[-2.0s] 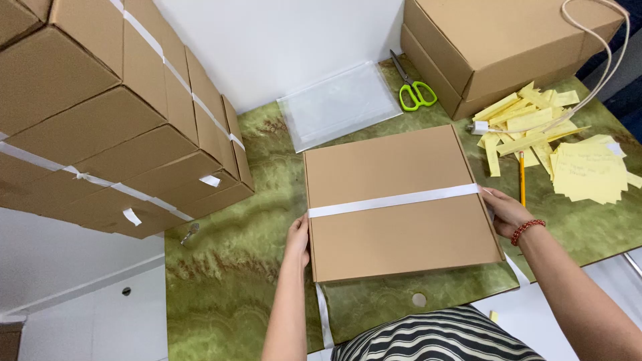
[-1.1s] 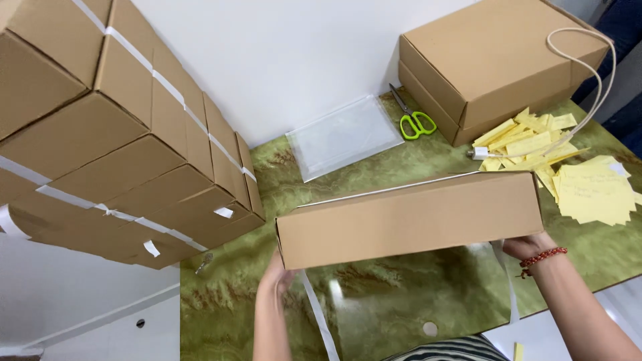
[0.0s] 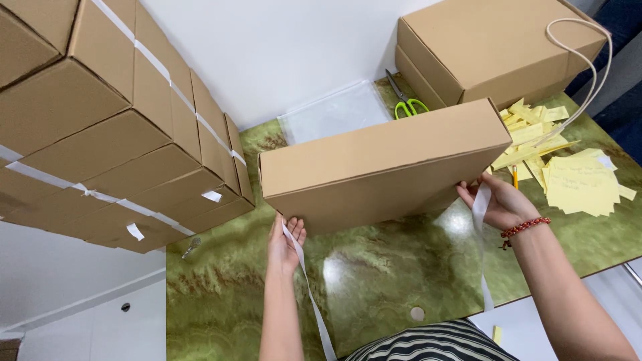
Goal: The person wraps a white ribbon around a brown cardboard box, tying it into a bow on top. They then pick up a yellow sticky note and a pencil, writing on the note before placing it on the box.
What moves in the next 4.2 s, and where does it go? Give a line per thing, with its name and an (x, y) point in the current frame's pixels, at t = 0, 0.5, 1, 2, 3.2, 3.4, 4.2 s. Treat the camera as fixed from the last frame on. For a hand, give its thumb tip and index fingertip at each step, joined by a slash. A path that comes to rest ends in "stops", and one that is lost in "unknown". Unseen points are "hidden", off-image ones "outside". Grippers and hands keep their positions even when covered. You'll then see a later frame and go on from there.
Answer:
white ribbon: (481, 206) (314, 256) (360, 225) (383, 216) (376, 222) (380, 216) (372, 214)
left hand: (279, 214)/(285, 220) (296, 227)/(298, 223) (361, 225)/(359, 218) (386, 215)/(378, 220) (367, 217)/(370, 214) (369, 221)/(372, 224) (359, 225)/(371, 219)
right hand: (480, 172)/(479, 176) (472, 200)/(459, 196) (400, 202)/(402, 210) (380, 212)/(379, 211) (386, 232)/(387, 227) (386, 217)/(386, 213) (377, 209)/(383, 216)

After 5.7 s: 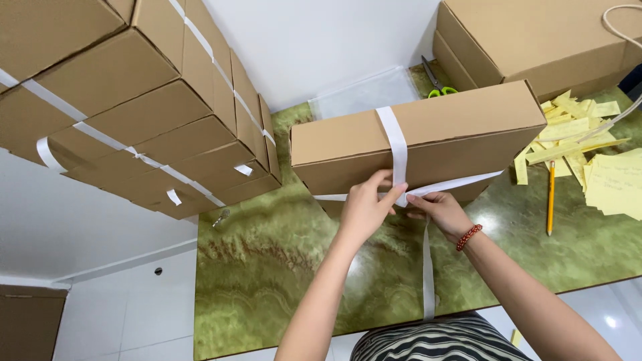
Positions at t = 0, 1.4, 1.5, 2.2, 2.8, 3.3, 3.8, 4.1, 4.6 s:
brown cardboard box: (413, 148) (418, 150) (418, 151) (416, 153) (383, 133) (360, 146) (331, 189) (349, 242) (381, 204)
white ribbon: (403, 195) (402, 189) (402, 190) (401, 191) (377, 174) (346, 197) (314, 254) (323, 292) (352, 179)
left hand: (403, 184)/(394, 173) (395, 131)/(385, 130) (395, 131)/(385, 131) (419, 170)/(397, 111) (367, 138)/(346, 83) (295, 167)/(282, 102) (247, 240)/(238, 160) (285, 286)/(284, 201) (364, 255)/(366, 213)
right hand: (406, 194)/(407, 201) (388, 204)/(387, 217) (391, 206)/(385, 210) (386, 212)/(383, 214) (384, 213)/(389, 217) (396, 221)/(395, 217) (384, 198)/(376, 193) (390, 174)/(376, 173) (400, 113)/(385, 114)

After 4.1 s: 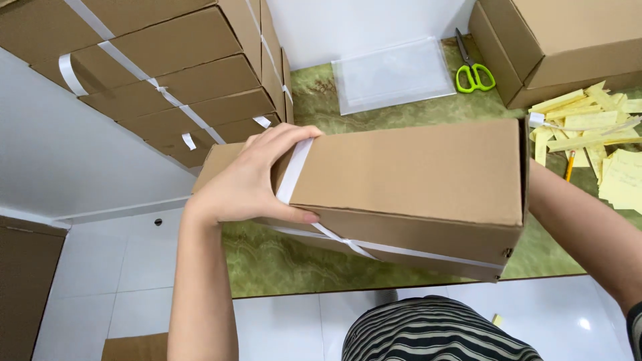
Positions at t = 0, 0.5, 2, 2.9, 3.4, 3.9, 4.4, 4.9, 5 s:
brown cardboard box: (376, 196) (402, 171) (425, 161) stops
white ribbon: (343, 241) (378, 141) (427, 156) (419, 156) (418, 155) stops
left hand: (318, 223)/(324, 141) (378, 217)/(390, 174) (419, 190)/(418, 167) (418, 163)/(415, 162) (415, 161)/(413, 161) (414, 160)/(412, 160) (412, 164)/(410, 164) (413, 161)/(411, 161) (410, 161)/(407, 160)
right hand: (421, 137)/(404, 137) (439, 77)/(421, 79) (436, 194)/(435, 179) (419, 151)/(418, 150) (397, 81)/(391, 89) (392, 76)/(386, 81) (398, 69)/(382, 79) (401, 37)/(388, 43) (391, 49)/(389, 48)

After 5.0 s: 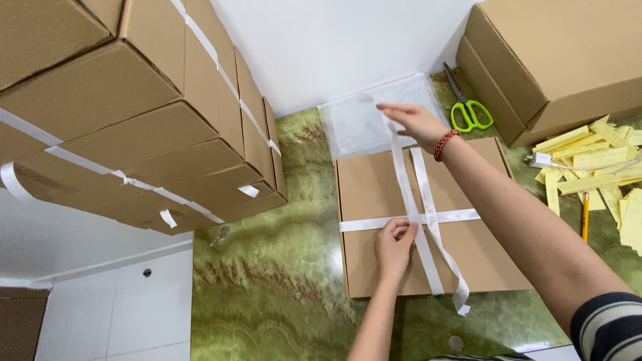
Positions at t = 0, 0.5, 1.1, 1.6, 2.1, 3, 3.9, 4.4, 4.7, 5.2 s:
white ribbon: (420, 219) (419, 220) (419, 225) (424, 232) (427, 229) (429, 228) (415, 232) (415, 229) (424, 227) (428, 229)
left hand: (414, 226)/(411, 223) (412, 229)/(411, 224) (415, 233)/(414, 229) (421, 237)/(419, 233) (422, 239)/(417, 234) (423, 235)/(416, 231) (410, 232)/(404, 232) (411, 237)/(409, 232) (416, 238)/(416, 232) (431, 246)/(433, 243)
right hand: (382, 109)/(378, 104) (430, 166)/(419, 143) (423, 157)/(413, 152) (431, 160)/(419, 153) (439, 182)/(428, 183) (445, 329)/(445, 334) (483, 192)/(480, 195) (428, 185)/(431, 183) (427, 206)/(431, 206) (444, 249)/(439, 235)

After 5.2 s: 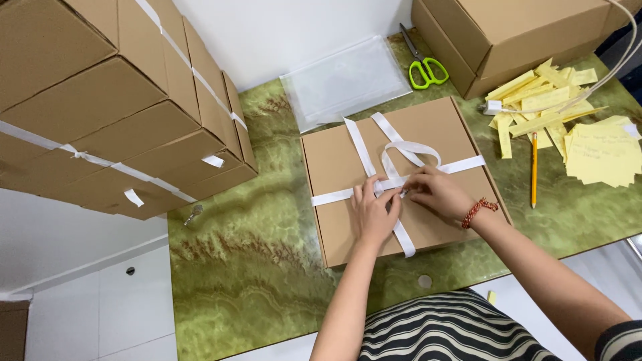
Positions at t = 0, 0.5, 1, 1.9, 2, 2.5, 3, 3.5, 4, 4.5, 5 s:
left hand: (397, 195)/(399, 192) (393, 202)/(388, 183) (401, 238)/(391, 219) (402, 249)/(390, 224) (403, 249)/(390, 224) (406, 248)/(393, 223) (409, 236)/(389, 217) (395, 192)/(386, 194) (392, 189)/(387, 189) (363, 172)/(364, 170) (379, 203)/(362, 191)
right hand: (411, 199)/(406, 186) (406, 190)/(406, 187) (427, 210)/(423, 214) (486, 300)/(479, 302) (483, 300)/(475, 301) (450, 321)/(447, 305) (452, 265)/(444, 255) (409, 194)/(405, 183) (365, 112)/(357, 117) (415, 165)/(392, 174) (415, 239)/(398, 232)

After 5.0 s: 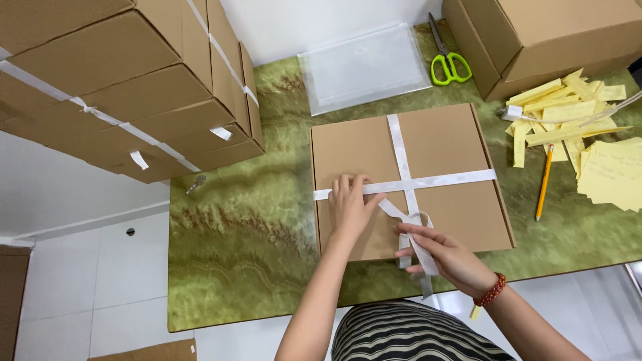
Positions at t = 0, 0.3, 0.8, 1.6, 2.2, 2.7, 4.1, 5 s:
left hand: (383, 196)/(367, 181) (391, 205)/(366, 167) (391, 182)/(381, 171) (390, 142)/(369, 119) (367, 146)/(352, 145) (379, 122)/(376, 123) (405, 208)/(400, 206) (420, 202)/(413, 202)
right hand: (413, 236)/(398, 226) (408, 240)/(393, 228) (392, 218)/(381, 211) (388, 112)/(391, 115) (369, 162)/(373, 161) (385, 139)/(391, 133) (387, 152)/(385, 151) (386, 152)/(389, 154)

